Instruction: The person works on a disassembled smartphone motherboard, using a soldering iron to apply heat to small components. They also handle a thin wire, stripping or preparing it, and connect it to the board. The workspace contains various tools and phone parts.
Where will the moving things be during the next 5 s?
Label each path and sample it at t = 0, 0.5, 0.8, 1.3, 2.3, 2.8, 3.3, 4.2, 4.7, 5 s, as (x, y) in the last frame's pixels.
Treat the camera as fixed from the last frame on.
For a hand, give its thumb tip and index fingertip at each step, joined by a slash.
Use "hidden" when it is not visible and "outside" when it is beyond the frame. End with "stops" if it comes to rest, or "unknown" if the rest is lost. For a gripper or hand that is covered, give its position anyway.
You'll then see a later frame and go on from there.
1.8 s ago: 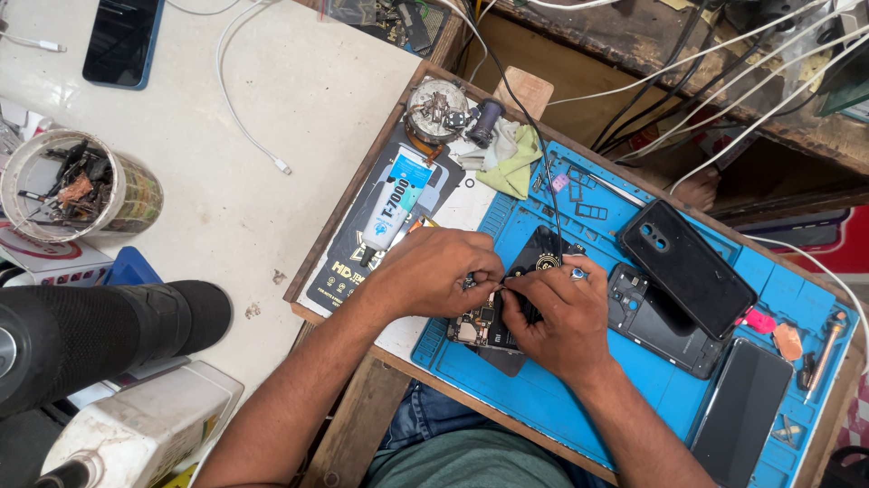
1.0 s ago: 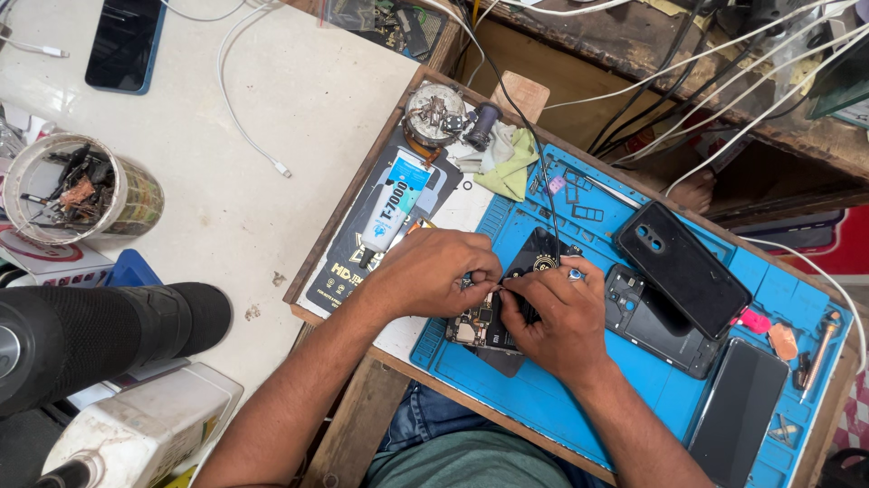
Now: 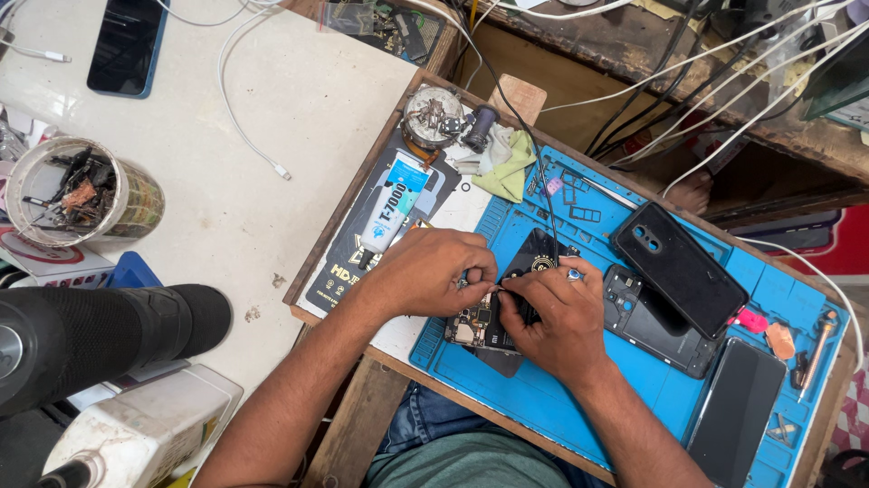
opened smartphone with exposed motherboard and battery: (489, 327) (505, 322) (512, 326) (508, 323) (500, 318) (499, 320) (522, 321) (498, 316) stops
thin black wire lead: (542, 172) (556, 171) (544, 155) (561, 177) (600, 191) (602, 198) (608, 189) (525, 177) stops
left hand: (483, 290)/(480, 286) (492, 300)/(486, 283) (491, 296)/(489, 281) (481, 291)/(486, 273) (445, 263)/(453, 238) (457, 256)/(458, 243) (501, 270)/(500, 264) (493, 280)/(489, 260) (503, 279)/(500, 263) (504, 272)/(501, 267)
right hand: (504, 297)/(509, 286) (528, 290)/(532, 284) (537, 288)/(540, 284) (544, 290)/(539, 282) (562, 291)/(558, 279) (561, 288)/(561, 282) (563, 290)/(558, 277) (511, 272)/(522, 268) stops

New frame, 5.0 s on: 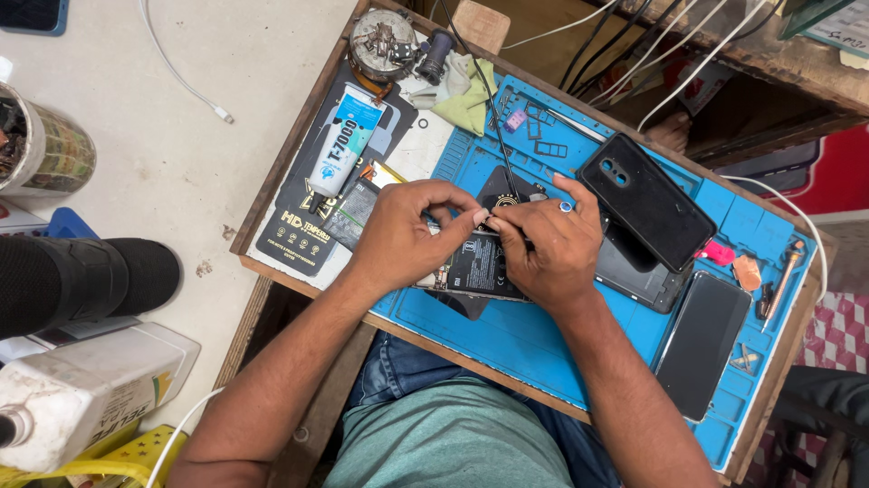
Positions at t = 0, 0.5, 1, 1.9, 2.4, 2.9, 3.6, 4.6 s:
opened smartphone with exposed motherboard and battery: (471, 267) (469, 264) (472, 267) (461, 263) stops
left hand: (479, 219)/(476, 214) (450, 203)/(445, 197) (477, 219)/(471, 215) (438, 236)/(449, 208) (438, 234)/(446, 221) (436, 232)/(444, 221) (434, 231)/(444, 222) (437, 223)/(437, 220)
right hand: (489, 216)/(500, 216) (496, 215)/(504, 215) (487, 223)/(495, 224) (482, 228)/(486, 225) (461, 229)/(464, 225) stops

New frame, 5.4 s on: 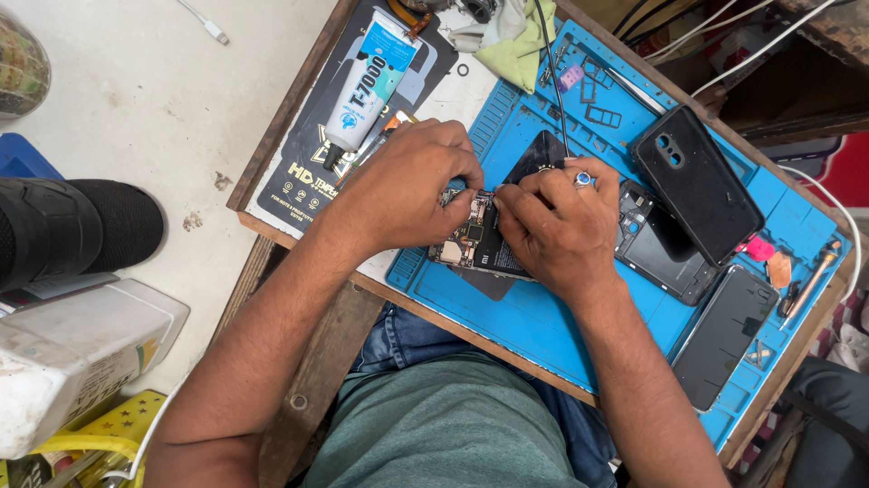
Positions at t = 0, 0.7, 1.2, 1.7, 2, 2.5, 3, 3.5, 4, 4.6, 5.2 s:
thin black wire lead: (555, 87) (556, 89) (554, 90) (559, 87) (557, 86) (549, 87) (549, 91) (552, 90) (545, 54) (545, 39) (550, 40)

